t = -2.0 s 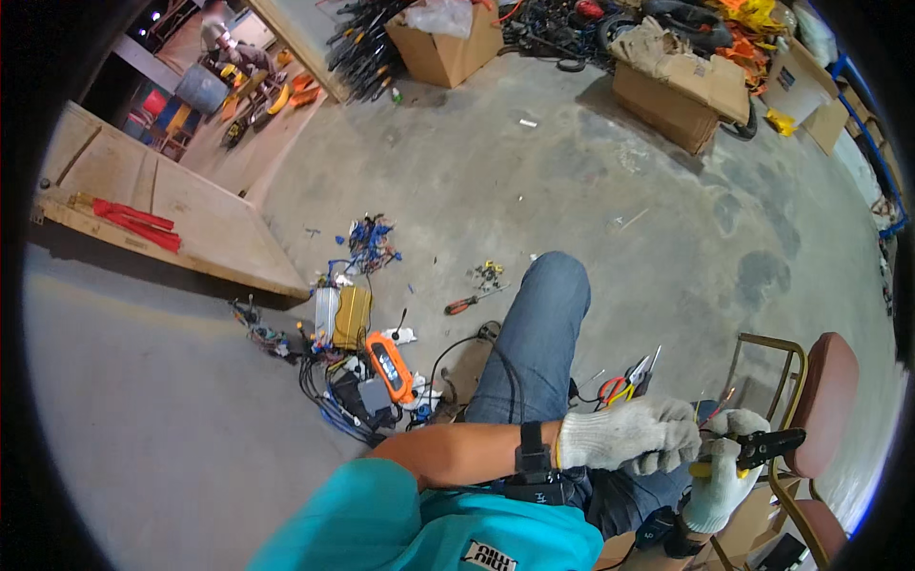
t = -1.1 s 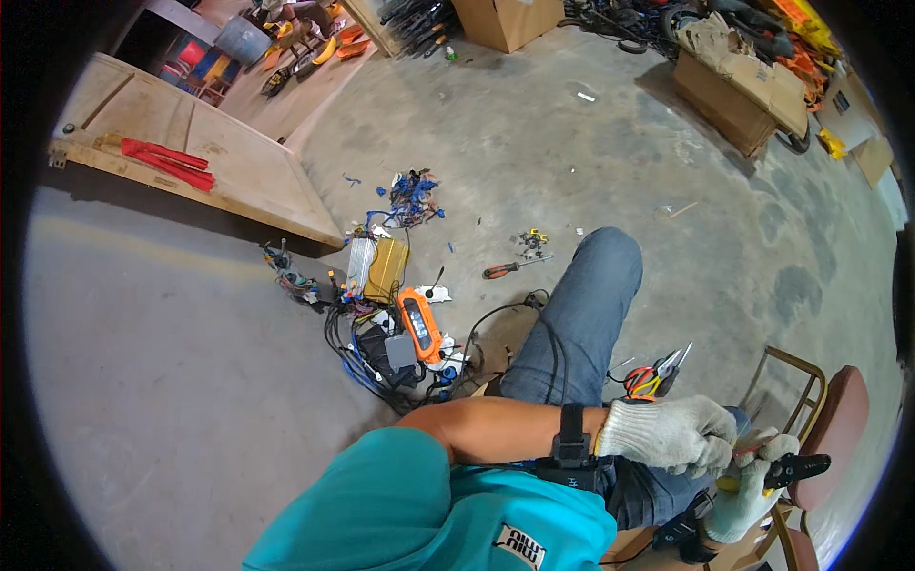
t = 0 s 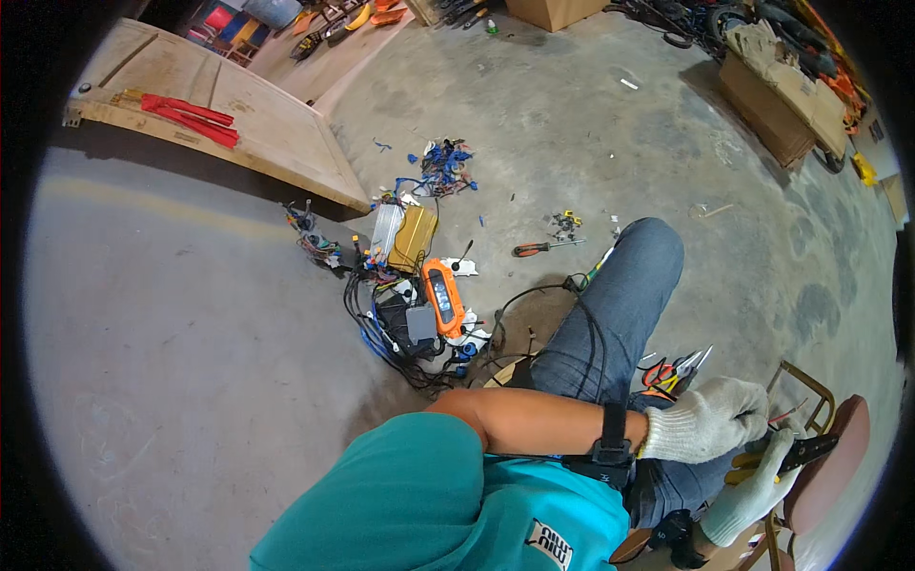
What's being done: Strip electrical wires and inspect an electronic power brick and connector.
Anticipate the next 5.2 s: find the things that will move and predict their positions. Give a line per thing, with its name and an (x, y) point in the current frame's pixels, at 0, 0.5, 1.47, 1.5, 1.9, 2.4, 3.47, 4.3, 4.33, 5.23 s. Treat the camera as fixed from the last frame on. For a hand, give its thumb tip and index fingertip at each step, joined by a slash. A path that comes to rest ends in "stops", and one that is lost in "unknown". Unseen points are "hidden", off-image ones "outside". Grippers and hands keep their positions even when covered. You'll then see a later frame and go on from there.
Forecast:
yellow-handled wire stripper: (795, 454) (797, 450) (792, 451) (793, 453) (778, 442) (775, 443) (781, 448) (779, 452) stops
black cable with stripped colored wires: (773, 423) (776, 420) (739, 417) (737, 415) (732, 402) (736, 408) (734, 413) (735, 413) (735, 413) (734, 432)
left hand: (755, 421)/(752, 425) (755, 424)/(749, 421) (732, 424)/(723, 429) (731, 421)/(722, 427) (731, 406)/(722, 413) (732, 411)/(720, 418) (730, 420)/(729, 409) (732, 421)/(742, 407) (731, 420)/(741, 407) (724, 435)/(723, 432)
right hand: (785, 432)/(781, 426) (790, 427)/(788, 422) (785, 431)/(788, 419) (788, 431)/(791, 418) (770, 425)/(768, 410) (760, 421)/(766, 409) (765, 430)/(773, 416) (762, 436)/(770, 421) (761, 435)/(769, 420) (750, 437)/(759, 418)

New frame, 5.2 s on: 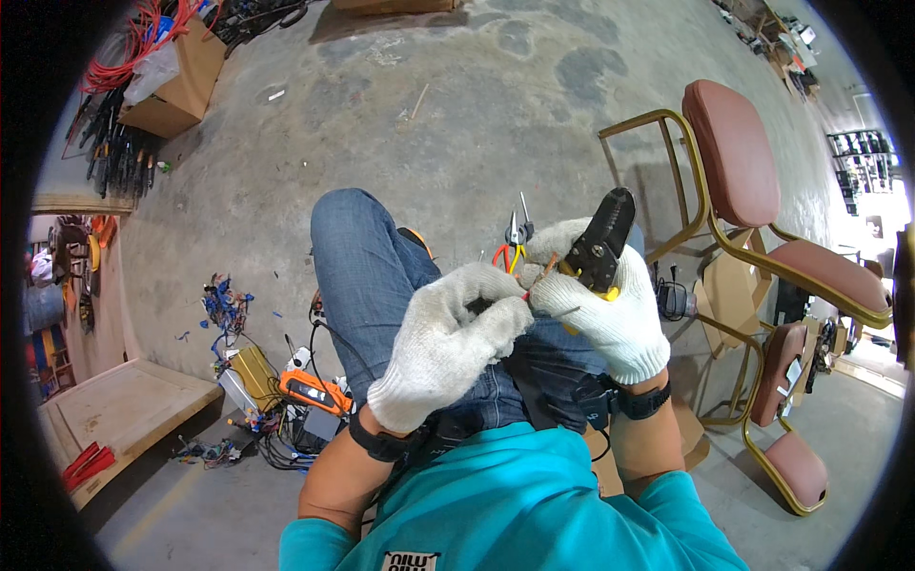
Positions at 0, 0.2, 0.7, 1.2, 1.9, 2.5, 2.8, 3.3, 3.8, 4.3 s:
yellow-handled wire stripper: (595, 261) (600, 263) (599, 264) (596, 265) (609, 251) (591, 260) (609, 245) (605, 247) (602, 260) (627, 243)
right hand: (538, 287)/(537, 254) (537, 290)/(540, 257) (541, 282)/(544, 253) (544, 293)/(542, 260) (570, 264)/(565, 236) (554, 272)/(543, 253) (574, 249)/(562, 230) (574, 256)/(556, 240) (549, 274)/(557, 247) (584, 253)/(584, 237)

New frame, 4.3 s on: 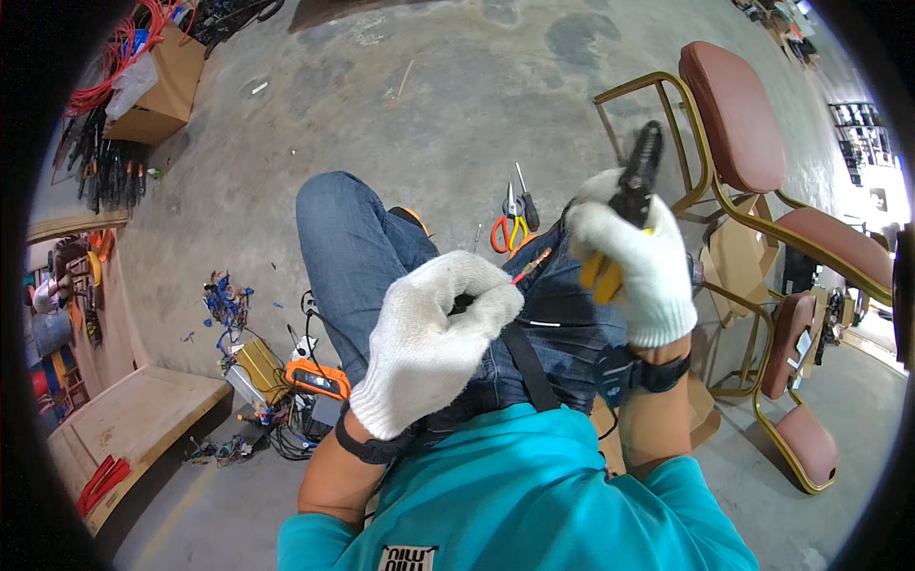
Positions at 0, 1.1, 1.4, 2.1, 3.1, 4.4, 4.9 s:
yellow-handled wire stripper: (628, 210) (485, 260) (481, 265) (507, 245) (635, 190) (594, 223) (580, 222)
black cable with stripped colored wires: hidden (424, 231) (436, 233) (465, 216) (408, 184) (212, 430) (296, 463)
left hand: (511, 298)/(509, 295) (402, 180)/(400, 153) (408, 177)/(382, 140) (293, 189)/(295, 169) (425, 173)/(441, 188) (226, 423)/(235, 421) (310, 460)/(318, 458)
right hand: (579, 222)/(579, 205) (459, 278)/(450, 264) (448, 284)/(445, 263) (475, 272)/(475, 254) (612, 172)/(602, 154) (578, 194)/(568, 193) (561, 190)/(556, 197)

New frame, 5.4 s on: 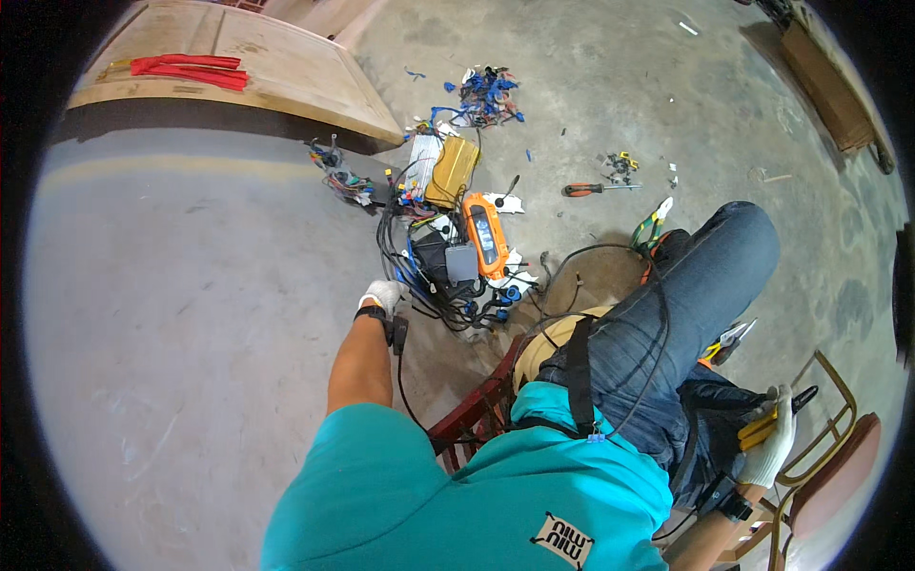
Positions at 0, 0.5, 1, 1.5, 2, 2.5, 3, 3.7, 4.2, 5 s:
yellow-handled wire stripper: (773, 418) (776, 413) (766, 412) (750, 402) (755, 393) (750, 359) (751, 329) (758, 344) (789, 345) (698, 274)
left hand: (402, 296)/(403, 295) (399, 294)/(396, 292) (466, 248)/(469, 255) (577, 195)/(578, 194) (756, 387)/(744, 377) (749, 397)/(740, 391) (748, 384)/(743, 373) (757, 377)/(745, 375) (770, 388)/(768, 373) (706, 302)/(705, 301)
right hand: (789, 392)/(779, 388) (789, 386)/(780, 383) (784, 387)/(778, 374) (766, 394)/(763, 388) (787, 402)/(778, 381) (772, 383)/(751, 366) (760, 383)/(738, 372) (756, 399)/(734, 394) (766, 409)/(753, 398) (697, 502)/(692, 496)

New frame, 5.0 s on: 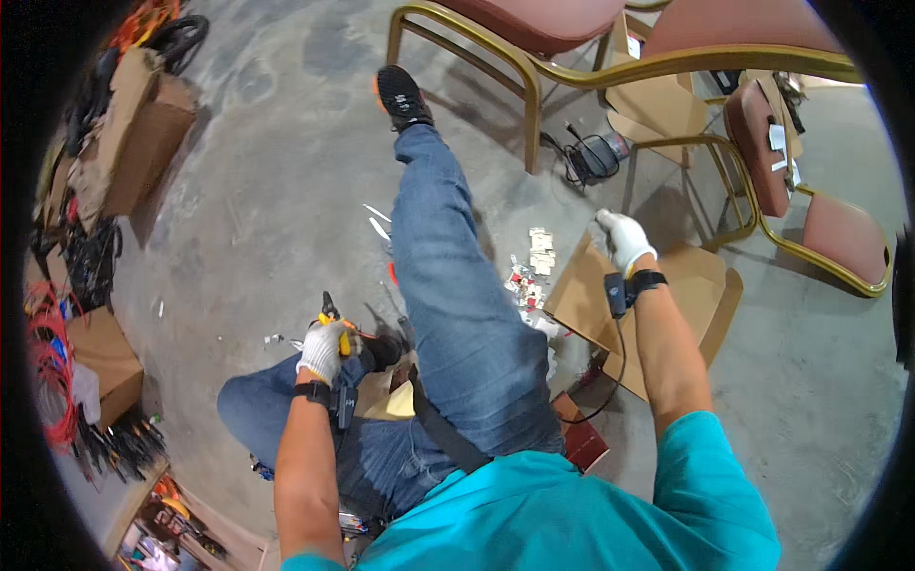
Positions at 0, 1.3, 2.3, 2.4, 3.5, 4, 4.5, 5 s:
yellow-handled wire stripper: (332, 320) hidden (368, 316) stops
black power brick with cords: (593, 157) (593, 157) (619, 190) (623, 192) (265, 336) (266, 344) (283, 357) (371, 353)
left hand: (346, 321)/(347, 318) (352, 337)/(361, 339) (320, 293)/(323, 282) (325, 297)/(326, 282) (272, 410)/(287, 373) (274, 392)/(284, 361) (228, 397)/(258, 380) (191, 311)/(191, 312)
right hand: (603, 210)/(597, 219) (573, 198)/(582, 184) (668, 188)/(672, 203) (678, 194)/(683, 210) (280, 279)/(294, 274) (314, 362)/(331, 336) (301, 394)/(312, 340) (381, 395)/(365, 355)

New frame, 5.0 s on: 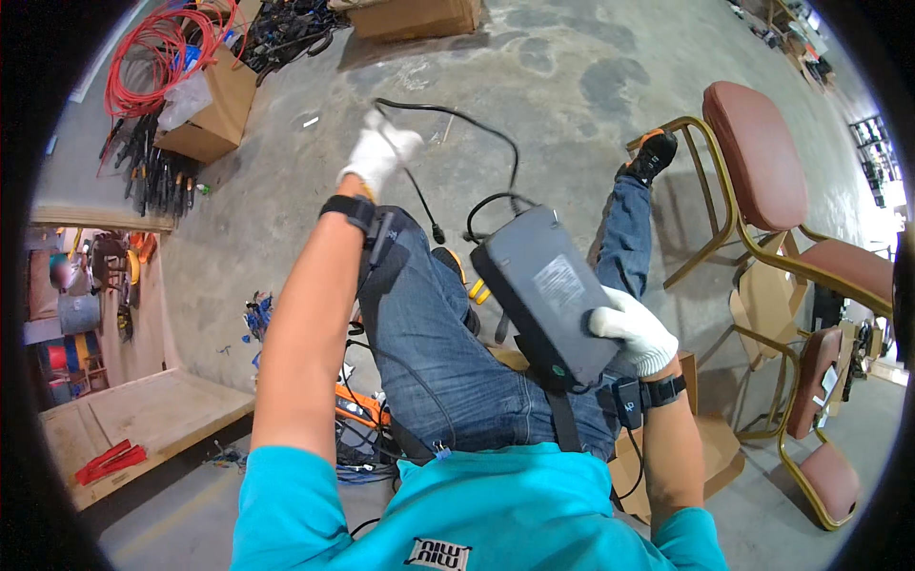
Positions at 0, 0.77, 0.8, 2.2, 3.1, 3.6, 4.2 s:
black power brick with cords: (549, 297) (674, 230) (689, 226) (683, 250) (577, 241) (545, 265) (530, 244)
left hand: (408, 138)/(400, 139) (518, 218)/(522, 222) (513, 212)/(517, 216) (305, 93)/(322, 88) (530, 192)/(563, 203) (501, 195)/(529, 198) (473, 178)/(502, 180)
right hand: (594, 316)/(567, 290) (700, 273)/(640, 249) (709, 269)/(647, 243) (707, 264)/(682, 256) (591, 287)/(588, 251) (564, 326)/(573, 266) (572, 345)/(576, 270)

